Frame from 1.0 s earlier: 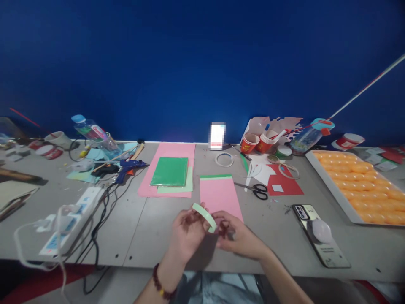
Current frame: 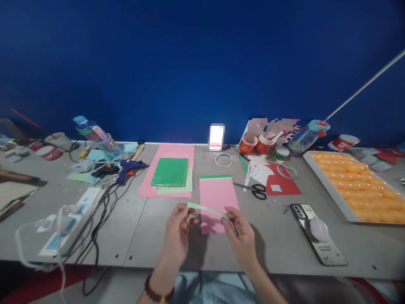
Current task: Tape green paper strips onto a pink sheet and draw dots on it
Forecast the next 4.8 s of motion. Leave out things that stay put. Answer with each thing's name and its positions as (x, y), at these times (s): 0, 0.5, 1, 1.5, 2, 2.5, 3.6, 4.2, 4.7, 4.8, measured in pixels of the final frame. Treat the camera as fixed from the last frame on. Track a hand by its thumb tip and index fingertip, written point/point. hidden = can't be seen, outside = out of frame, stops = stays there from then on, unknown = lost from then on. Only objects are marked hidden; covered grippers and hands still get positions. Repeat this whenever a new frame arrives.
light green paper strip: (208, 210) (215, 211) (221, 212) (222, 217) (223, 223) stops
left hand: (177, 212)/(174, 218) (188, 228)/(185, 214) (193, 223)/(198, 221) (193, 223)/(198, 219) (193, 225)/(196, 220) (190, 226)/(194, 222) (190, 228)/(195, 223) stops
right hand: (213, 224)/(213, 214) (223, 217)/(220, 218) (227, 215)/(224, 217) (232, 217)/(225, 215) (232, 221)/(230, 217) (229, 222)/(228, 218) stops

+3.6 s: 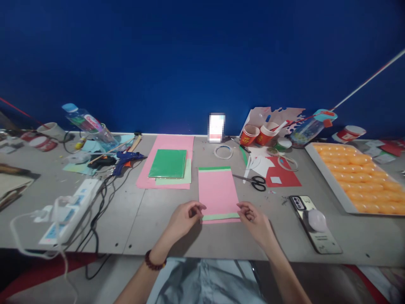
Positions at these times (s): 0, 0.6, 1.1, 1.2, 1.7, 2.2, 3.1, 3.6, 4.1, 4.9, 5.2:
left hand: (188, 218)/(193, 213) (187, 220)/(193, 214) (187, 220)/(193, 215) (188, 220)/(192, 215) (188, 221)/(192, 216) (188, 220)/(192, 215) (190, 235)/(197, 227) (195, 238)/(199, 221) (197, 241)/(199, 221) stops

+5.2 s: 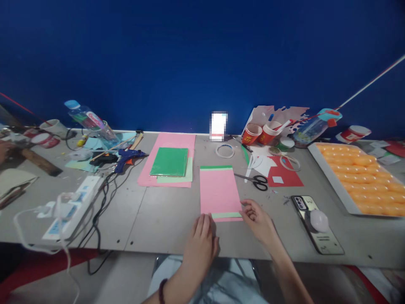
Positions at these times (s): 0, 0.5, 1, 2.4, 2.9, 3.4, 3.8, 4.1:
left hand: (199, 239)/(201, 220) (204, 241)/(205, 219) (204, 241)/(207, 221) (211, 243)/(211, 218) (212, 245)/(212, 218) (214, 246)/(212, 218) stops

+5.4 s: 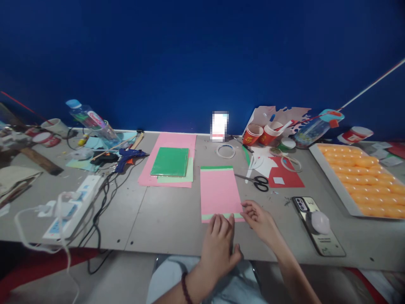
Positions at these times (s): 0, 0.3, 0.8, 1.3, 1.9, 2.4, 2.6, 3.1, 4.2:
left hand: (225, 249)/(222, 219) (227, 249)/(223, 220) (231, 248)/(226, 218) (235, 250)/(230, 222) (240, 250)/(232, 219) (217, 253)/(218, 230) (207, 251)/(209, 228) (204, 251)/(207, 229) (194, 232)/(202, 220)
right hand: (230, 215)/(230, 210) (230, 215)/(230, 210) (229, 215)/(231, 209) (231, 215)/(232, 209) (237, 213)/(235, 210) (231, 232)/(221, 220) (218, 243)/(209, 226) (230, 236)/(224, 221) (236, 158)/(237, 160)

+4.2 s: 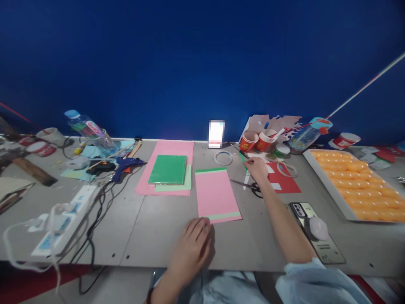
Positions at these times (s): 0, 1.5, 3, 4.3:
dark green paper strip: (244, 160) (207, 191) (210, 189) (215, 195)
white double-sided tape roll: (223, 158) (223, 158) (227, 177) (226, 183)
left hand: (193, 242)/(201, 229) (192, 180)/(190, 186) (203, 198)/(206, 200) (206, 202)/(208, 203)
right hand: (233, 164)/(235, 166) (214, 171)/(210, 168) (217, 193)/(215, 191) (214, 197)/(212, 194)

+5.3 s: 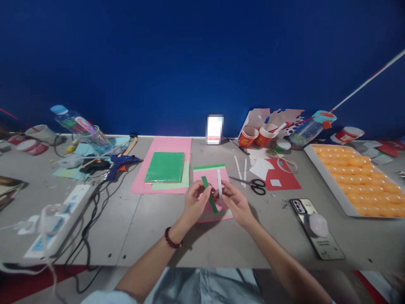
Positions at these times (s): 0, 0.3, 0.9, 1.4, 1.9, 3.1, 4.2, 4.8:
dark green paper strip: (209, 194) (205, 188) (209, 196) (208, 197) (205, 199) (204, 198) (211, 211) (214, 209)
left hand: (198, 189)/(199, 192) (196, 184)/(194, 189) (204, 198)/(207, 191) (204, 197)/(207, 191) (202, 197)/(203, 196) (205, 198)/(204, 197) (208, 201)/(212, 202) (209, 202)/(213, 201)
right hand: (211, 198)/(207, 184) (210, 199)/(207, 189) (209, 201)/(212, 195) (209, 201)/(212, 195) (209, 202)/(208, 197) (210, 202)/(207, 201) (214, 198)/(209, 197) (215, 199)/(210, 196)

